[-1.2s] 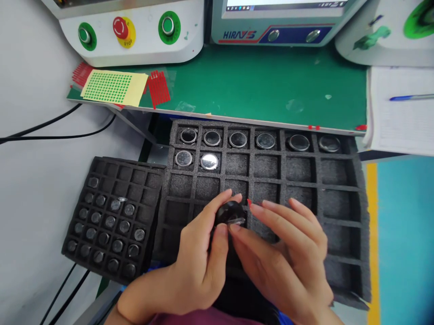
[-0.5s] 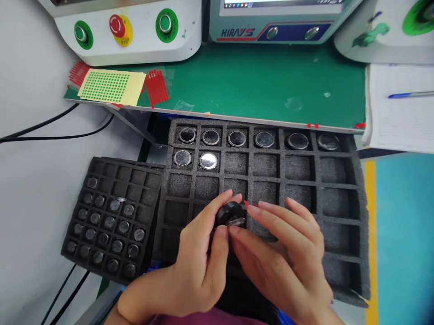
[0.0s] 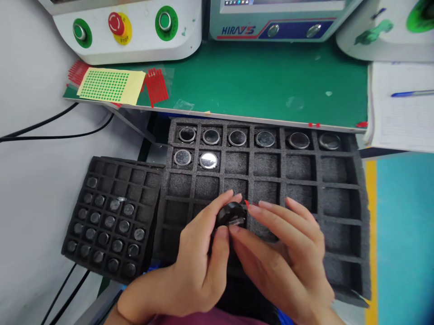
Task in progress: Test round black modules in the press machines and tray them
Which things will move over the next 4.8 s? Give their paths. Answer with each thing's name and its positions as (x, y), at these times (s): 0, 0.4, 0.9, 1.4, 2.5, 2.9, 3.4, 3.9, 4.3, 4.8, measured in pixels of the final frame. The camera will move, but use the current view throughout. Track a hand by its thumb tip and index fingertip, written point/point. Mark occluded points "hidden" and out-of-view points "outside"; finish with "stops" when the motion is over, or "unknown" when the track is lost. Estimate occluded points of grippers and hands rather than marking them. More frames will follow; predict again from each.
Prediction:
round black module: (231, 215) (232, 219) (219, 197) (224, 192) (252, 236) (258, 247) (250, 238) (248, 239) (251, 239) (240, 220)
clear plastic film: (235, 221) (236, 225) (319, 164) (272, 104) stops
left hand: (222, 231)/(235, 195) (222, 231)/(237, 198) (214, 186)/(235, 185) (217, 175)/(240, 178) (257, 247)/(273, 218) (270, 281)/(275, 230) (257, 277)/(258, 218) (254, 274)/(261, 220) (254, 271)/(267, 226) (236, 232)/(263, 207)
right hand: (240, 229)/(232, 233) (241, 222)/(239, 225) (320, 160)/(316, 164) (276, 94)/(281, 86) (287, 208)/(300, 201) (273, 202)/(272, 190) (266, 246)/(297, 226) (265, 259)/(294, 240) (265, 252)/(294, 240) (307, 234)/(284, 212)

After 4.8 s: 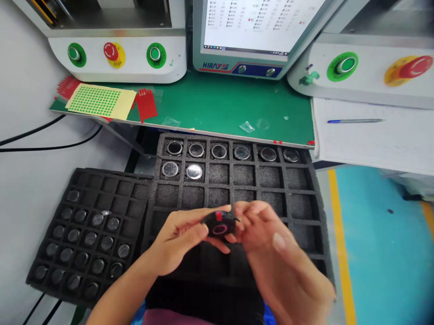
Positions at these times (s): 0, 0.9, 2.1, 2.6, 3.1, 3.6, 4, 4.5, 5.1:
round black module: (219, 225) (223, 239) hidden (205, 113) (211, 108) stops
round black module: (113, 223) (113, 223) (113, 223) (113, 223) (113, 223) (113, 223) (106, 229) (134, 242) (225, 215)
left hand: (213, 234)/(233, 211) (230, 246)/(240, 242) (238, 244)/(249, 232) (210, 102)/(208, 112) (201, 107)/(199, 103) (97, 212)/(94, 212) (110, 221)/(107, 220) (126, 227)/(153, 216) (213, 251)/(209, 207)
right hand: (263, 230)/(252, 215) (229, 230)/(224, 222) (235, 220)/(235, 229) (231, 158)/(231, 160) (233, 162)/(234, 160) (226, 168)/(235, 164) (222, 169)/(235, 165) (218, 194)/(218, 189) (228, 216)/(213, 211)

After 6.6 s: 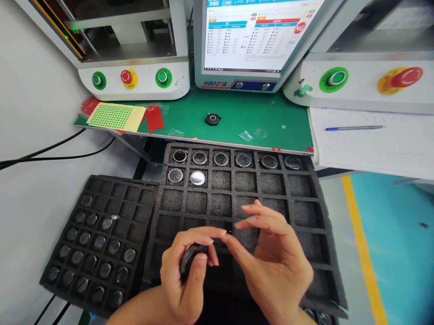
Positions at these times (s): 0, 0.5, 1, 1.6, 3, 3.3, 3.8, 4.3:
round black module: (193, 259) (196, 249) (207, 222) (230, 244) (225, 242) (224, 242) (213, 229) (215, 231)
left hand: (201, 253)/(214, 242) (202, 247)/(219, 242) (204, 213)/(215, 210) (230, 262)/(230, 220) (226, 261)/(237, 225) (224, 265)/(228, 216) (217, 223)/(226, 232) (221, 231)/(231, 233)
right hand: (227, 229)/(245, 226) (232, 229)/(243, 234) (240, 221)/(256, 226) (242, 242)/(258, 239) (229, 242)/(244, 234) (243, 232)/(233, 222) (229, 229)/(221, 213) (220, 224)/(214, 220)

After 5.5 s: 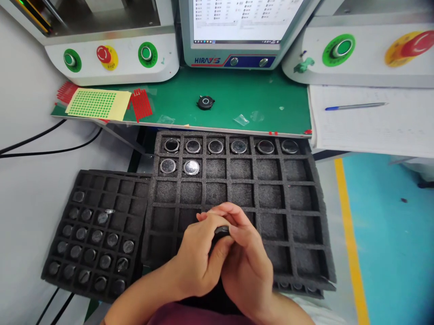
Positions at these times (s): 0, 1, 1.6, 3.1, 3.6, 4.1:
round black module: (222, 233) (219, 243) (227, 223) (246, 105) stops
left hand: (227, 238)/(236, 239) (217, 219)/(228, 247) (210, 168)/(305, 236) (121, 17)/(116, 16) unknown
right hand: (232, 225)/(222, 212) (213, 268)/(248, 219) unknown

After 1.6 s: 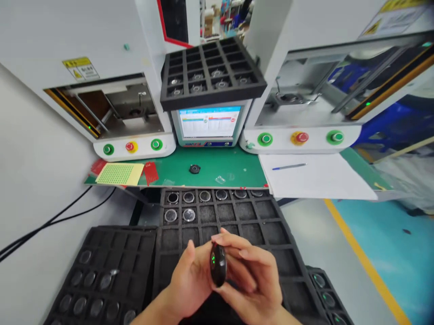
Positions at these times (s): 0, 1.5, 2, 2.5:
round black module: (218, 265) (229, 167) stops
left hand: (197, 231)/(238, 259) (149, 132)/(146, 131) unknown
right hand: (220, 279)/(244, 254) (275, 154)/(274, 150) unknown

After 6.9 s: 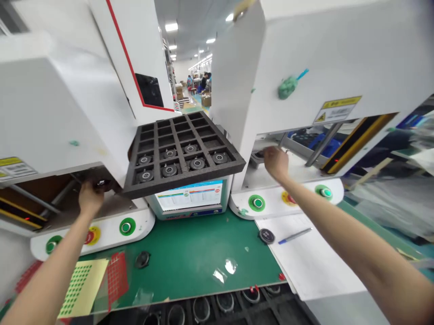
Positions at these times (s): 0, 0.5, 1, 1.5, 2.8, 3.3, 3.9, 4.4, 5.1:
round black module: (102, 185) (93, 189) (93, 189) hidden hidden hidden hidden hidden hidden
round black module: (142, 260) (140, 262) (133, 264) outside hidden outside outside outside outside
clear plastic film: (219, 275) (219, 275) (219, 275) (219, 275) (219, 275) (221, 276) (211, 300) outside outside
left hand: (101, 186)/(97, 183) (141, 270)/(142, 256) (140, 256)/(142, 249) unknown
right hand: (250, 158)/(250, 153) (190, 223)/(193, 219) (178, 249)/(182, 244) unknown

